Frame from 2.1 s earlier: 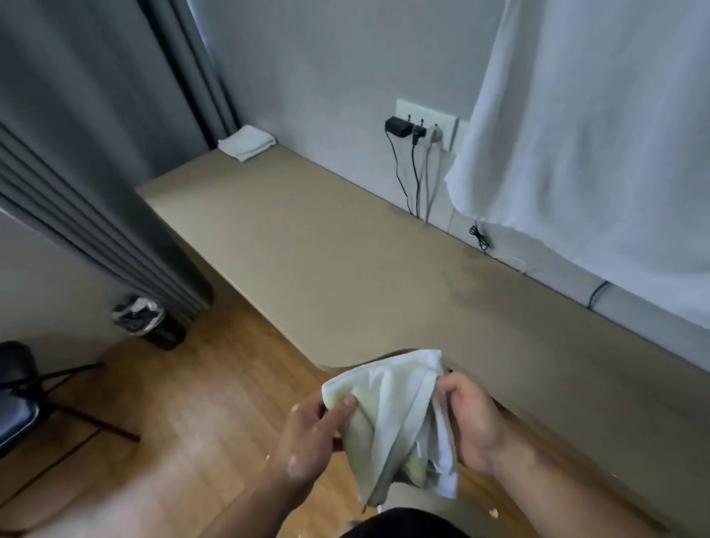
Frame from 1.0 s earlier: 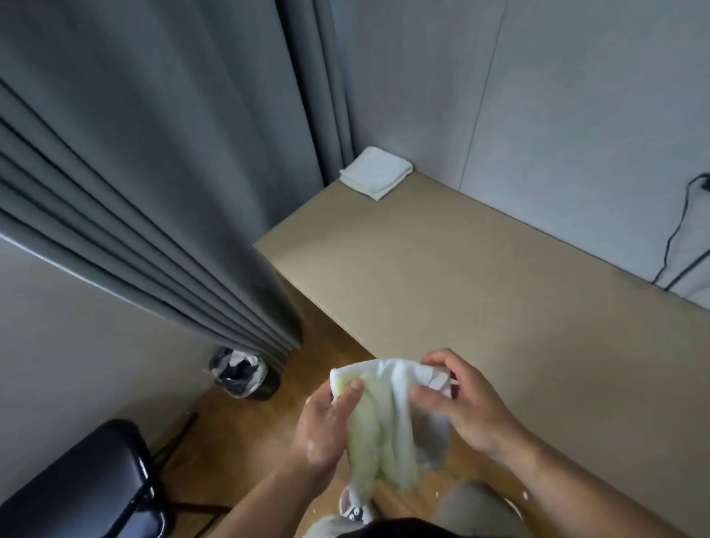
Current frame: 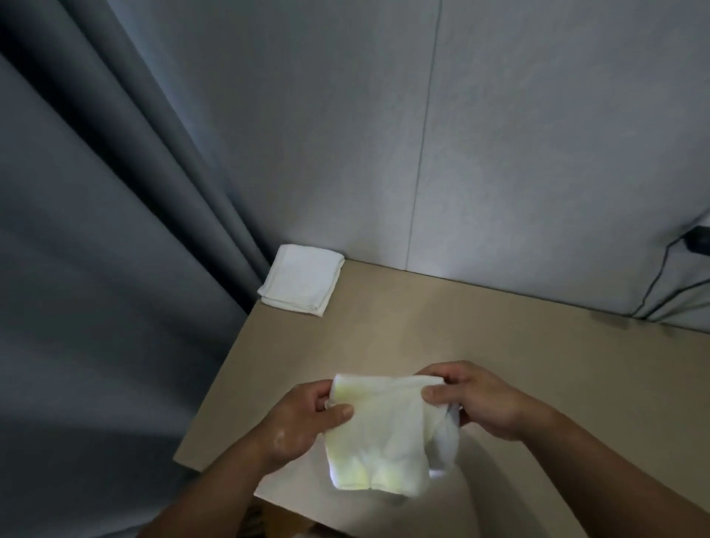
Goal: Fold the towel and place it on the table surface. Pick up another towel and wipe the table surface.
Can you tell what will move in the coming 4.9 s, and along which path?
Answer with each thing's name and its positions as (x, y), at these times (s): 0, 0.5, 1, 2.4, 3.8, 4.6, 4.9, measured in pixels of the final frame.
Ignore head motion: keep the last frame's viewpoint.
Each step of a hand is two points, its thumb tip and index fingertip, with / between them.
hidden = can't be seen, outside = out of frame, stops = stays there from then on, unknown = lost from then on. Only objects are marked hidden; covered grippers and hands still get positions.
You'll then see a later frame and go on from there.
white towel with yellow stains: (386, 430) (375, 262) (372, 295) stops
neatly folded white towel: (302, 278) (302, 278) (302, 278) (300, 286) (286, 302) (289, 386) (285, 306)
left hand: (349, 407)/(358, 394) (351, 261)/(350, 252) (339, 303)/(350, 301) (297, 302)/(292, 276) (235, 351)/(238, 345) (221, 377)/(220, 394) (220, 381)/(220, 396)
right hand: (423, 394)/(411, 392) (406, 262)/(396, 253) (396, 331)/(381, 321) (297, 298)/(305, 273) (258, 301)/(271, 275) (258, 388)/(269, 355) (257, 303)/(272, 278)

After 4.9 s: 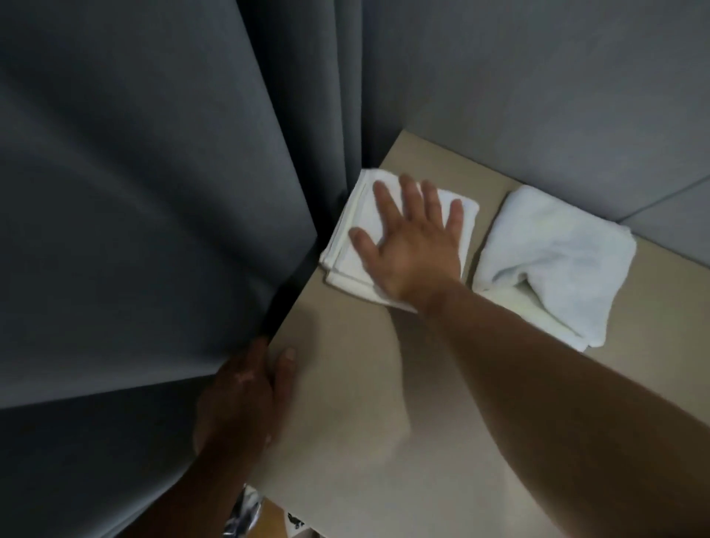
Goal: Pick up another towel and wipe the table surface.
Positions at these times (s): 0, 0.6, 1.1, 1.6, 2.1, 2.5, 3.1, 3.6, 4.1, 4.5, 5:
neatly folded white towel: (399, 240) (350, 274) (265, 456) (398, 531) (411, 334) (407, 402) (491, 446) (507, 398) outside outside outside
left hand: (288, 352)/(275, 359) (246, 340)/(255, 327) (232, 336)/(252, 356) (333, 336)/(321, 288) (322, 337)/(319, 291) (326, 332)/(319, 286) (420, 326)/(421, 285) (419, 323)/(423, 281) (422, 336)/(423, 287) (422, 336)/(423, 287) (509, 319)/(518, 259)
right hand: (359, 227)/(384, 183) (302, 263)/(337, 215) (214, 442)/(250, 375) (351, 503)/(386, 439) (375, 307)/(406, 264) (363, 381)/(399, 326) (451, 414)/(480, 364) (471, 369)/(506, 321) outside/(540, 519) (550, 507)/(612, 478) (510, 500)/(555, 454)

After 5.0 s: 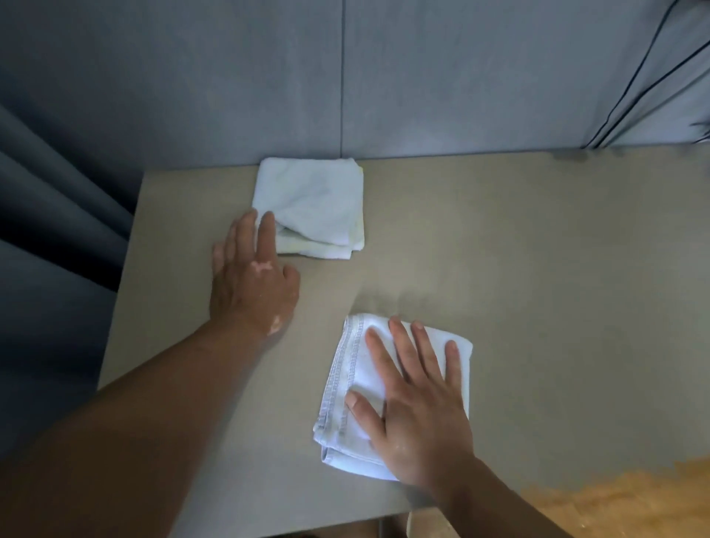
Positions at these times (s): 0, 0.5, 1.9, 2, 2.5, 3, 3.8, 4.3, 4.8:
neatly folded white towel: (395, 397) (413, 234) (452, 199) (456, 199) (548, 192) (510, 226) (520, 221) (492, 258) (527, 343)
left hand: (285, 267)/(266, 221) (354, 208)/(338, 185) (388, 217)/(368, 195) (390, 214)/(371, 194) (389, 212)/(373, 192) (389, 208)/(375, 193) (393, 204)/(376, 188) (392, 217)/(381, 199) (448, 262)/(452, 235)
right hand: (354, 394)/(374, 339) (385, 225)/(392, 192) (433, 181)/(436, 158) (438, 179)/(441, 156) (538, 168)/(551, 154) (479, 212)/(505, 188) (499, 200)/(521, 184) (456, 249)/(481, 222) (500, 323)/(525, 298)

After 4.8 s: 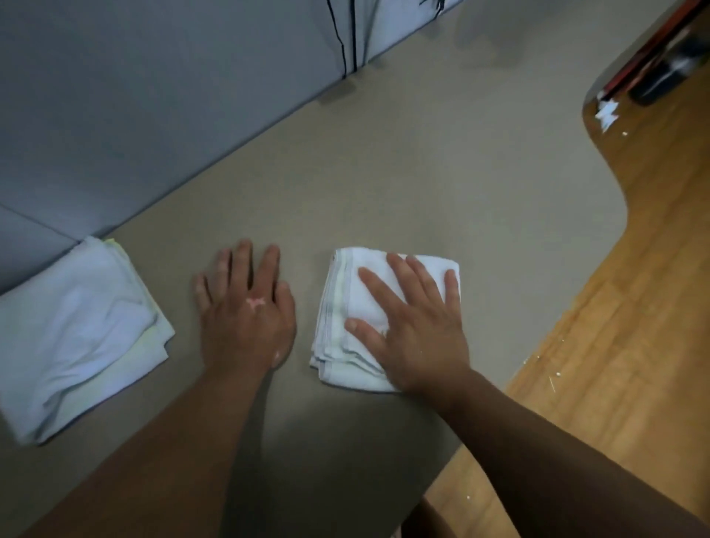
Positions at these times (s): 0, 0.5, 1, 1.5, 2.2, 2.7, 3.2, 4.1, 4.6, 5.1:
neatly folded white towel: (388, 318) (391, 178) (386, 362) (500, 328) (558, 245) (463, 343) (476, 213) (437, 263) (412, 137) (399, 110)
left hand: (276, 286)/(266, 251) (279, 283)/(265, 246) (278, 279)/(266, 245) (361, 265)/(344, 231) (368, 262)/(343, 225) (362, 260)/(342, 228) (362, 264)/(339, 230) (341, 241)/(321, 220) (287, 178)/(255, 161) (281, 180)/(254, 162)
right hand: (354, 320)/(366, 273) (355, 172)/(377, 138) (351, 369)/(368, 321) (487, 313)/(498, 286) (546, 222)/(555, 205) (442, 334)/(448, 302) (461, 197)/(466, 177) (396, 281)/(418, 236) (380, 129)/(397, 108) (367, 102)/(381, 83)

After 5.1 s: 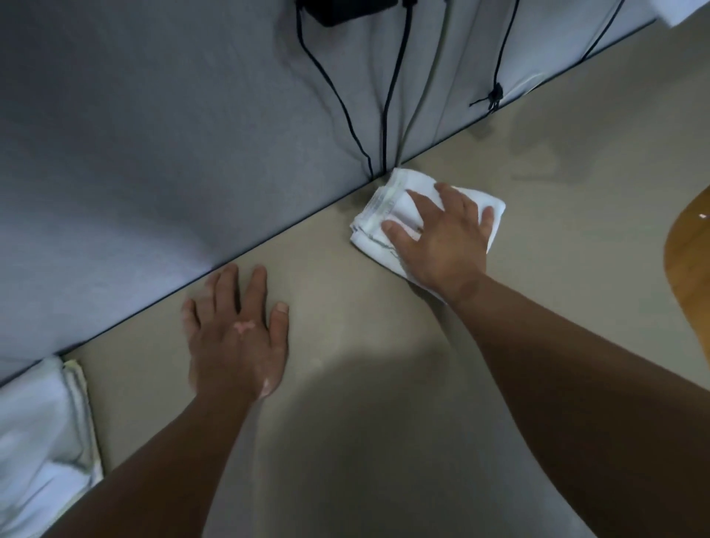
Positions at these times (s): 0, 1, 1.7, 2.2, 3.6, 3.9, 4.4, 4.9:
neatly folded white towel: (427, 230) (355, 247) (428, 201) (489, 163) (478, 261) (472, 310) (514, 175) (512, 318)
left hand: (275, 305)/(252, 273) (278, 300)/(251, 272) (370, 238)/(347, 221) (378, 240)/(350, 218) (380, 232)/(353, 215) (380, 237)/(354, 213) (379, 238)/(354, 211) (380, 240)/(359, 218)
right hand: (390, 221)/(411, 194) (316, 237)/(328, 211) (400, 185)/(405, 175) (459, 144)/(470, 135) (446, 254)/(455, 235) (446, 302)/(456, 276) (490, 150)/(506, 141) (480, 312)/(495, 288)

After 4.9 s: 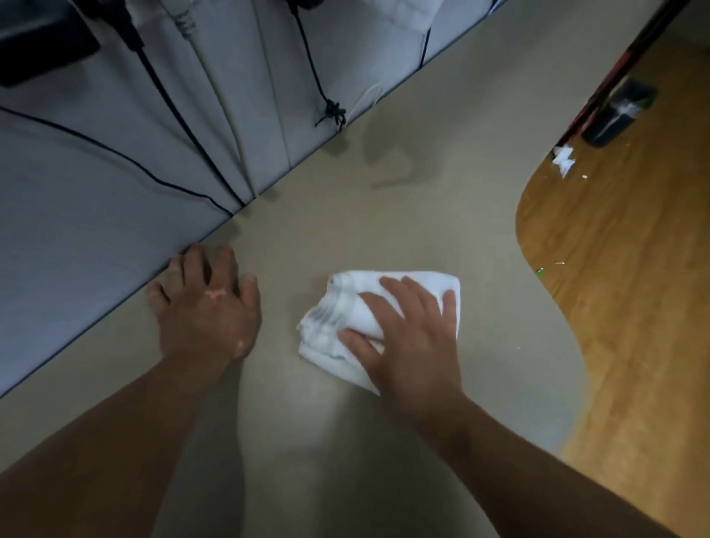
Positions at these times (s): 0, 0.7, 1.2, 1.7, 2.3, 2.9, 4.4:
neatly folded white towel: (383, 328) (436, 209) (427, 254) (510, 439) (488, 270) (478, 215) (446, 212)
left hand: (244, 279)/(220, 260) (332, 284)/(314, 249) (334, 282)/(317, 249) (372, 282)/(350, 253) (395, 266)/(366, 233) (395, 265)/(363, 233) (355, 248)/(337, 225)
right hand: (348, 331)/(364, 301) (414, 190)/(431, 181) (400, 247)/(421, 237) (484, 414)/(494, 387) (474, 254)/(485, 237) (459, 207)/(471, 193) (406, 204)/(426, 174)

